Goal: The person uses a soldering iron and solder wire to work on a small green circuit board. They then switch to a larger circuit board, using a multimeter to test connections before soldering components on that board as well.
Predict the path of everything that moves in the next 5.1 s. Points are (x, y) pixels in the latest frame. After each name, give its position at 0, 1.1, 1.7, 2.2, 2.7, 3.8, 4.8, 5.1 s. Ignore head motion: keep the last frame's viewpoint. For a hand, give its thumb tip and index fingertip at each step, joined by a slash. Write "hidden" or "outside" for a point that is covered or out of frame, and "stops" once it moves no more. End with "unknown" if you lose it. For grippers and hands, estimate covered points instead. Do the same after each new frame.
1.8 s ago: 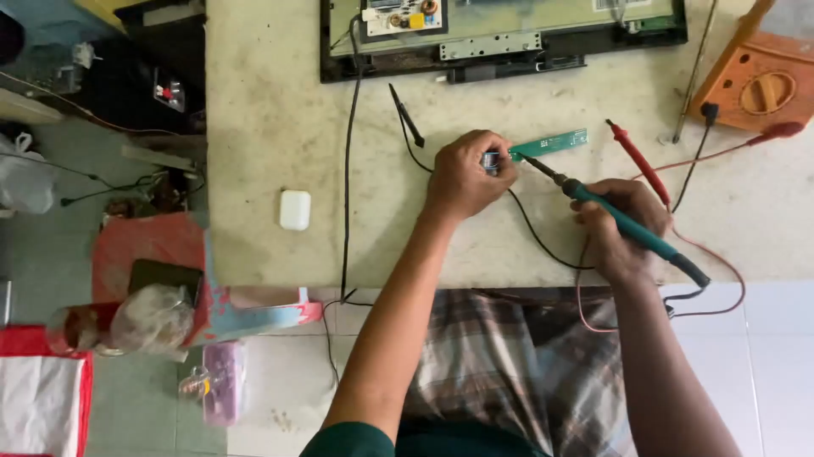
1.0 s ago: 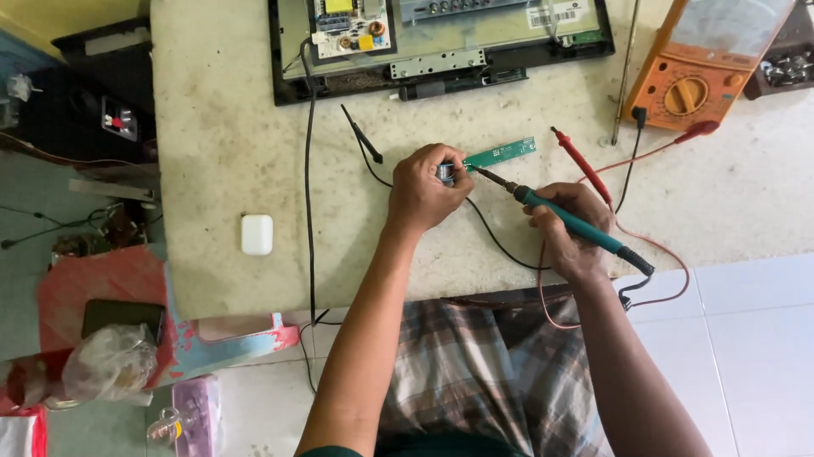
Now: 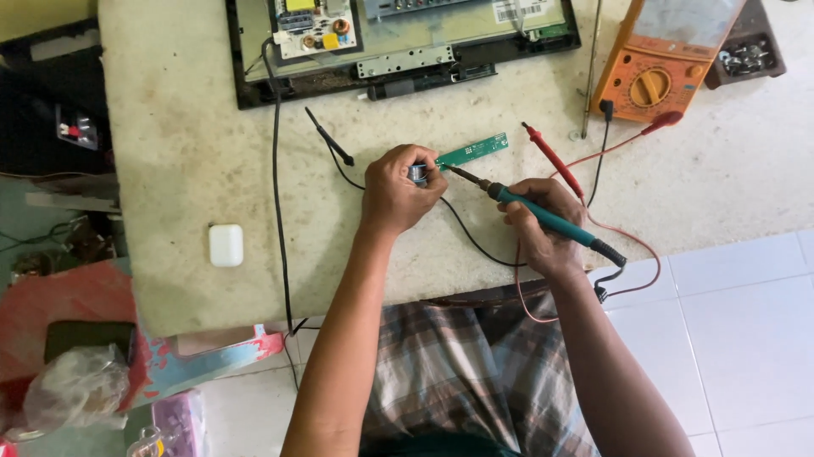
teal soldering iron: (535, 213) (532, 212) (533, 212) (535, 213) (529, 212) (527, 214) (551, 202) (556, 202)
blue solder wire spool: (417, 173) (415, 169) (415, 168) (412, 165) (414, 169) (417, 170) (401, 157) (409, 161)
left hand: (434, 171)/(431, 174) (433, 166)/(429, 168) (434, 168)/(430, 170) (431, 162)/(426, 168) (432, 168)/(427, 170) (433, 170)/(429, 171) (415, 142)/(406, 123) (447, 166)/(435, 151)
right hand: (511, 202)/(512, 189) (507, 200)/(508, 186) (505, 203)/(507, 189) (507, 201)/(510, 186) (502, 201)/(506, 186) (501, 204)/(503, 189) (533, 192)/(535, 176) (539, 190)/(540, 175)

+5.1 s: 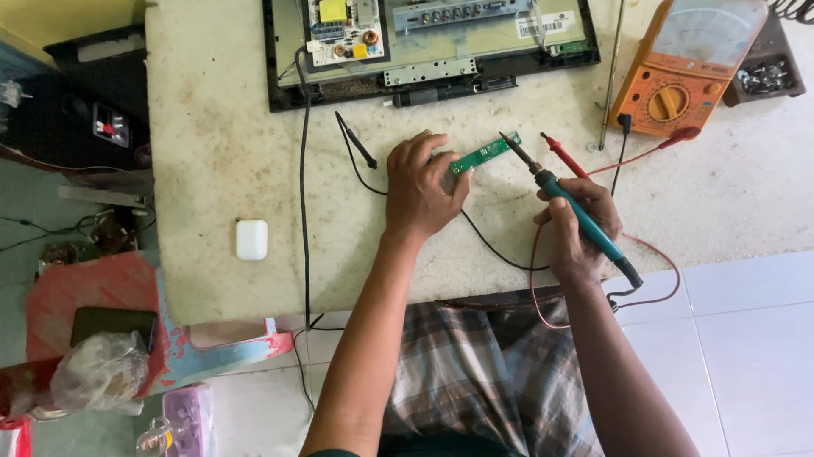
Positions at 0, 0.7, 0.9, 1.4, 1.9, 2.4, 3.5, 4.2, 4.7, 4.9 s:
small green circuit board: (485, 154) (485, 153) (485, 153) (485, 152) (484, 152) (483, 154) (486, 148) (486, 148) (484, 139) (461, 108)
blue solder wire spool: (430, 166) (444, 175) (444, 175) (444, 175) (444, 176) (443, 176) (486, 211) (438, 156) (448, 158) (427, 129)
left hand: (466, 172)/(454, 158) (463, 167)/(460, 147) (464, 167)/(460, 148) (463, 167)/(459, 144) (460, 169)/(459, 144) (458, 169)/(458, 144) (512, 205)/(511, 201) (466, 148)/(459, 140) (463, 149)/(459, 139) (439, 120)/(436, 108)
right hand: (556, 198)/(558, 184) (560, 197)/(562, 181) (560, 198)/(562, 182) (558, 197)/(561, 180) (555, 196)/(558, 179) (555, 197)/(559, 181) (514, 213)/(527, 195) (557, 204)/(557, 178) (565, 208)/(560, 177) (564, 210)/(561, 180)

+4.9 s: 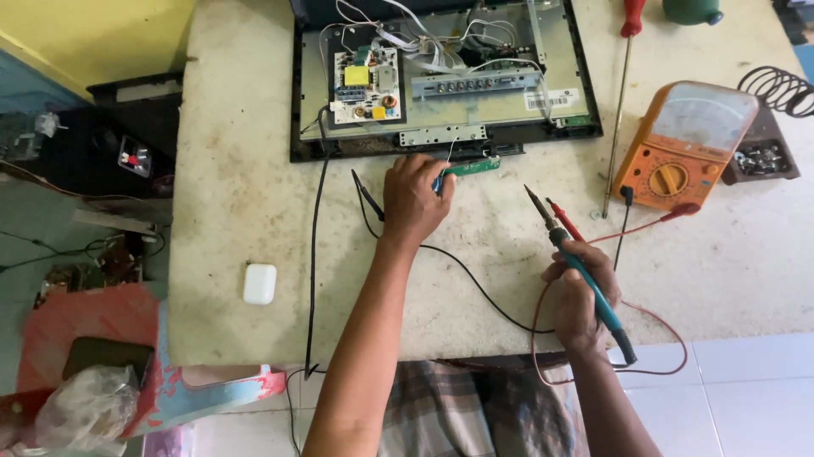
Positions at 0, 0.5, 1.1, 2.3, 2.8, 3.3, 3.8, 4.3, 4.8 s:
teal soldering iron: (580, 272) (575, 268) (569, 271) (564, 273) stops
small green circuit board: (471, 168) (488, 199) stops
blue solder wire spool: (438, 184) (447, 207) (452, 220) stops
left hand: (449, 177)/(447, 166) (461, 202)/(465, 203) (465, 207)/(469, 196) (472, 209)/(470, 198) (470, 206)/(477, 194) (468, 206)/(474, 197) (470, 201)/(473, 199) (477, 210)/(471, 208) (472, 203)/(467, 205)
right hand: (569, 274)/(566, 243) (566, 274)/(561, 245) (562, 271)/(551, 247) (552, 267)/(548, 246) stops

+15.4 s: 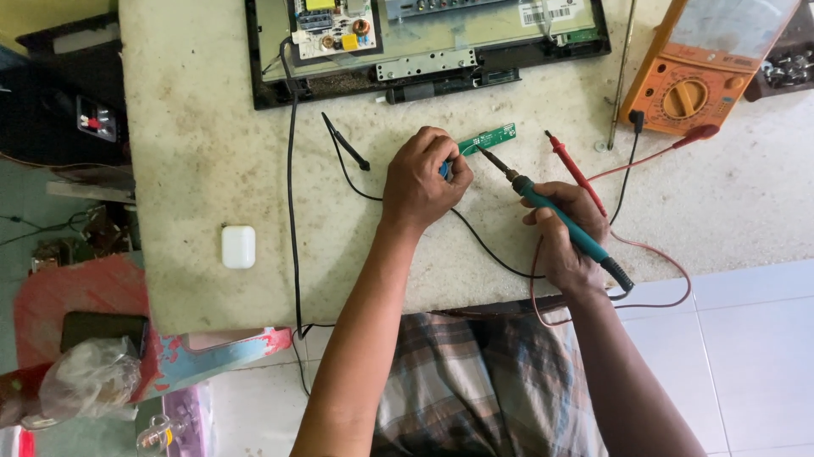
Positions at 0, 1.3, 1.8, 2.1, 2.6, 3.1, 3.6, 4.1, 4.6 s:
teal soldering iron: (555, 217) (558, 219) (558, 219) (556, 218) (579, 210) (583, 208) (583, 209) (588, 207) (594, 206)
small green circuit board: (483, 141) (483, 141) (483, 141) (483, 141) (481, 136) (492, 152) (493, 158) (470, 165) (490, 163)
left hand: (457, 159)/(451, 166) (458, 166)/(450, 170) (458, 165)/(450, 170) (457, 165)/(449, 170) (451, 153)/(456, 162) (470, 167)/(464, 148) (466, 167)/(467, 151) (465, 130)/(494, 123) (477, 159)/(487, 143)
right hand: (543, 207)/(535, 189) (545, 210)/(538, 192) (544, 208)/(537, 191) (543, 208)/(537, 191) (575, 206)/(570, 181) (579, 209)/(578, 181) (579, 207)/(580, 178) (589, 205)/(590, 178) (596, 206)/(598, 181)

